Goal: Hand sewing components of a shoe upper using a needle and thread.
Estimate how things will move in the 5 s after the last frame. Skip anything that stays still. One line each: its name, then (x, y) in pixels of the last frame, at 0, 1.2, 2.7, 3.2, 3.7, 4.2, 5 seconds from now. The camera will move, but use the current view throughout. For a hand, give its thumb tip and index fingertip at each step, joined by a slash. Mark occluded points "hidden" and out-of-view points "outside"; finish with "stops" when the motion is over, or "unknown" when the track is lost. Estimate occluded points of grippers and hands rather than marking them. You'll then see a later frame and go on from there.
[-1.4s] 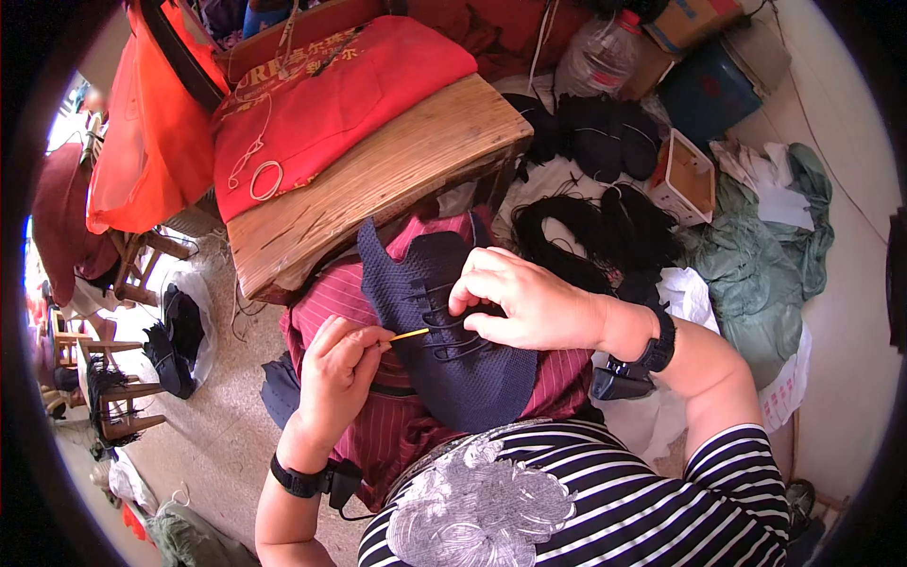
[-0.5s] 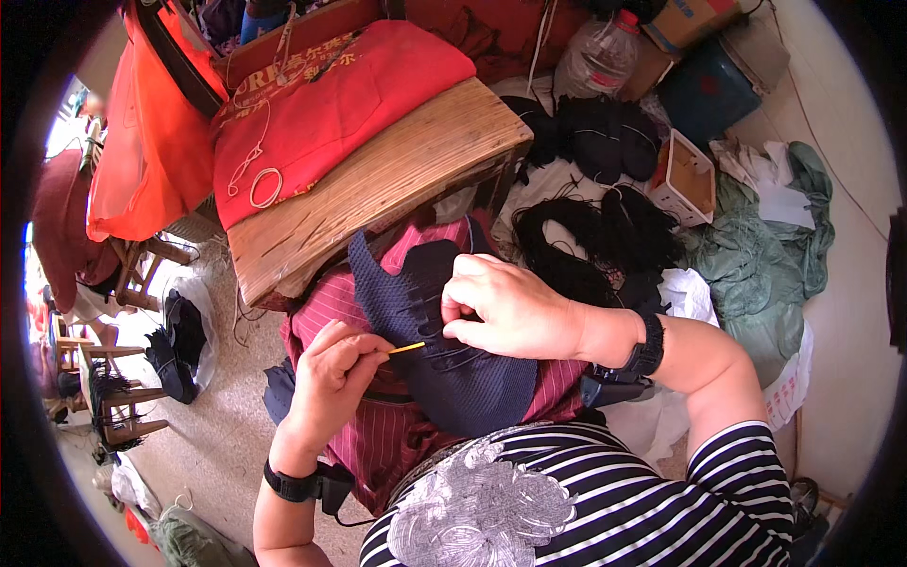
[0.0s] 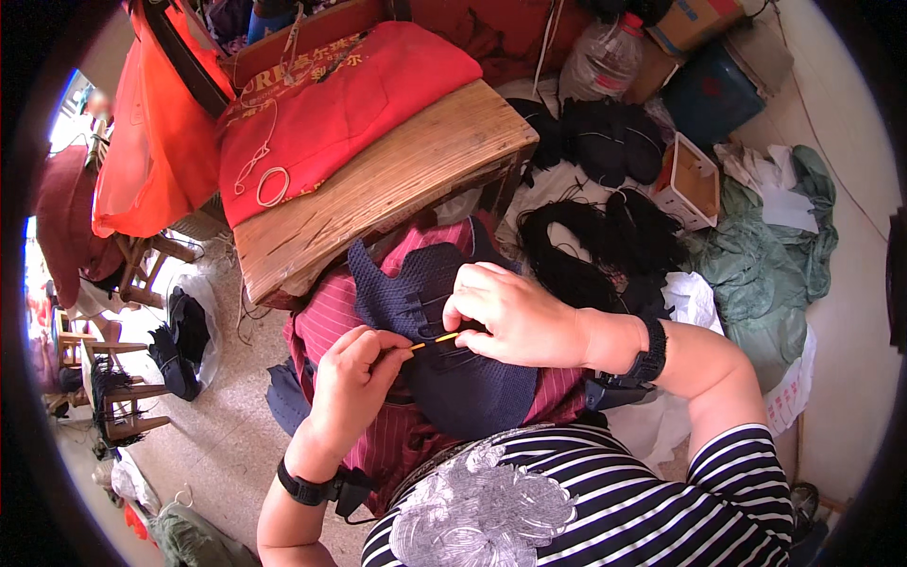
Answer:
yellow needle: (431, 342) (454, 331) (544, 247) (549, 240) (537, 247) (531, 244) (531, 240)
black lacing cord: (448, 343) (454, 319) (470, 312) (473, 311) (470, 317) (463, 309) (460, 313)
left hand: (403, 353)/(401, 345) (446, 350)/(411, 346) (426, 369)/(416, 349) (395, 346)/(376, 305) (398, 354)/(374, 296) (391, 351)/(390, 318) (392, 358)/(390, 327)
right hand: (462, 344)/(464, 326) (461, 335)/(489, 322) (513, 266)/(509, 265) (516, 262)/(508, 259) (509, 269)/(500, 267) (503, 270)/(501, 270) (505, 270)/(498, 263)

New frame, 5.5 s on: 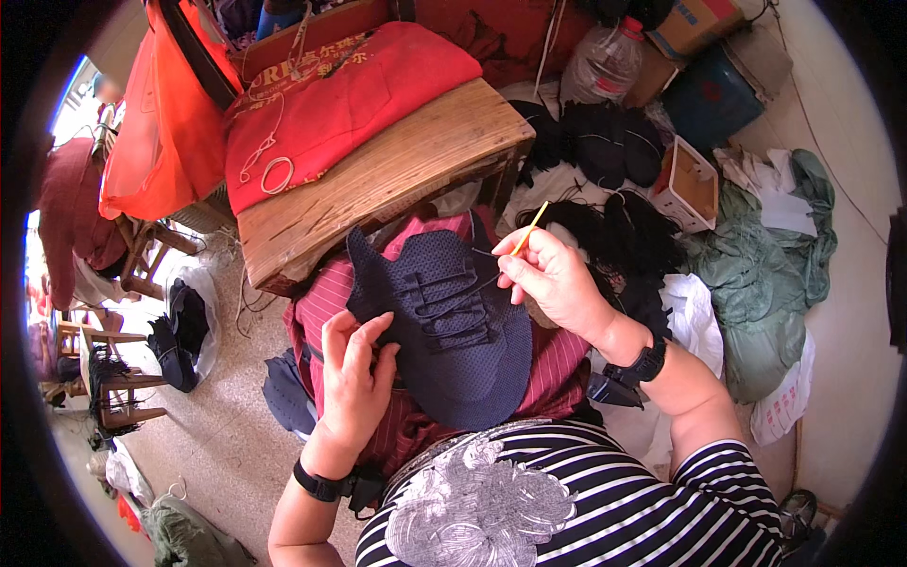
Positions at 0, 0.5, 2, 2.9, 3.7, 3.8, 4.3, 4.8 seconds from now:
yellow needle: (529, 231) (527, 231) (496, 252) (481, 292) (469, 294) stops
black lacing cord: (455, 302) (456, 302) (465, 303) (472, 314) (466, 302) stops
left hand: (388, 350)/(387, 317) (382, 349)/(374, 315) (434, 367)/(443, 319) (446, 378)/(452, 318) (455, 365)/(465, 311) (455, 365)/(465, 312) (439, 356)/(452, 312) (432, 351)/(449, 315)
right hand: (503, 260)/(496, 254) (503, 262)/(498, 255) (511, 273)/(509, 266) (516, 293)/(514, 285) (498, 294)/(499, 285) (503, 291)/(504, 284) (491, 291)/(500, 293) (499, 291)/(511, 290)

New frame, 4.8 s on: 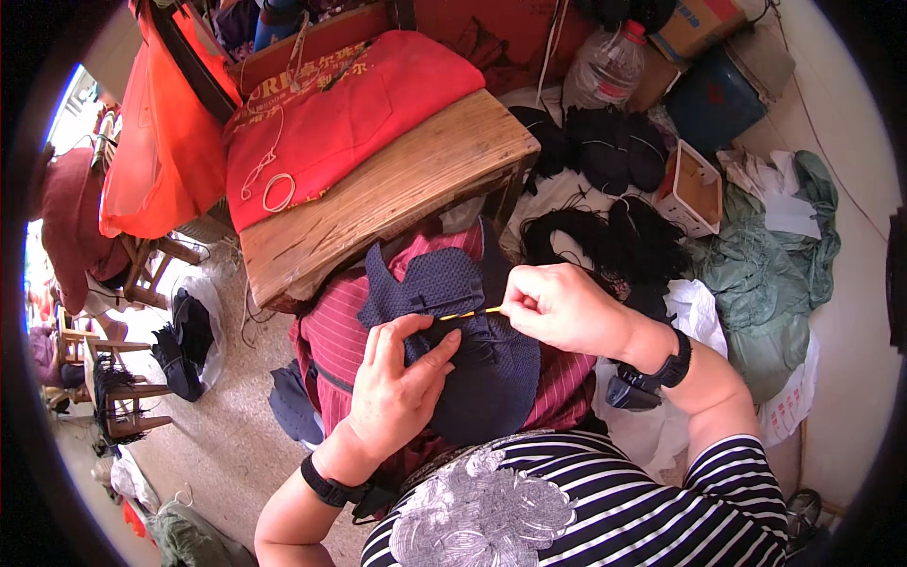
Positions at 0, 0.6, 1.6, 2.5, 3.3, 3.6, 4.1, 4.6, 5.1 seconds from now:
yellow needle: (471, 315) (461, 319) (437, 341) (408, 337) (403, 331) (407, 330) (406, 327) (410, 321) (404, 317)
black lacing cord: (468, 319) (463, 319) (463, 325) (451, 331) (453, 331) (452, 331) (454, 328) (449, 323) (449, 314)
left hand: (439, 369)/(456, 335) (435, 339)/(421, 333) (423, 366)/(393, 370) (388, 353)/(385, 350) (400, 350)/(398, 331) (405, 350)/(407, 317) (392, 342)/(395, 330) (395, 335)/(398, 325) (388, 330)/(392, 321)
right hand: (506, 309)/(517, 308) (475, 299)/(487, 313) (475, 310)/(486, 311) (475, 324)/(491, 313) (489, 327)/(494, 310) (485, 326)/(491, 311) (486, 325)/(491, 310) (477, 337)/(476, 323) (481, 316)/(480, 297)

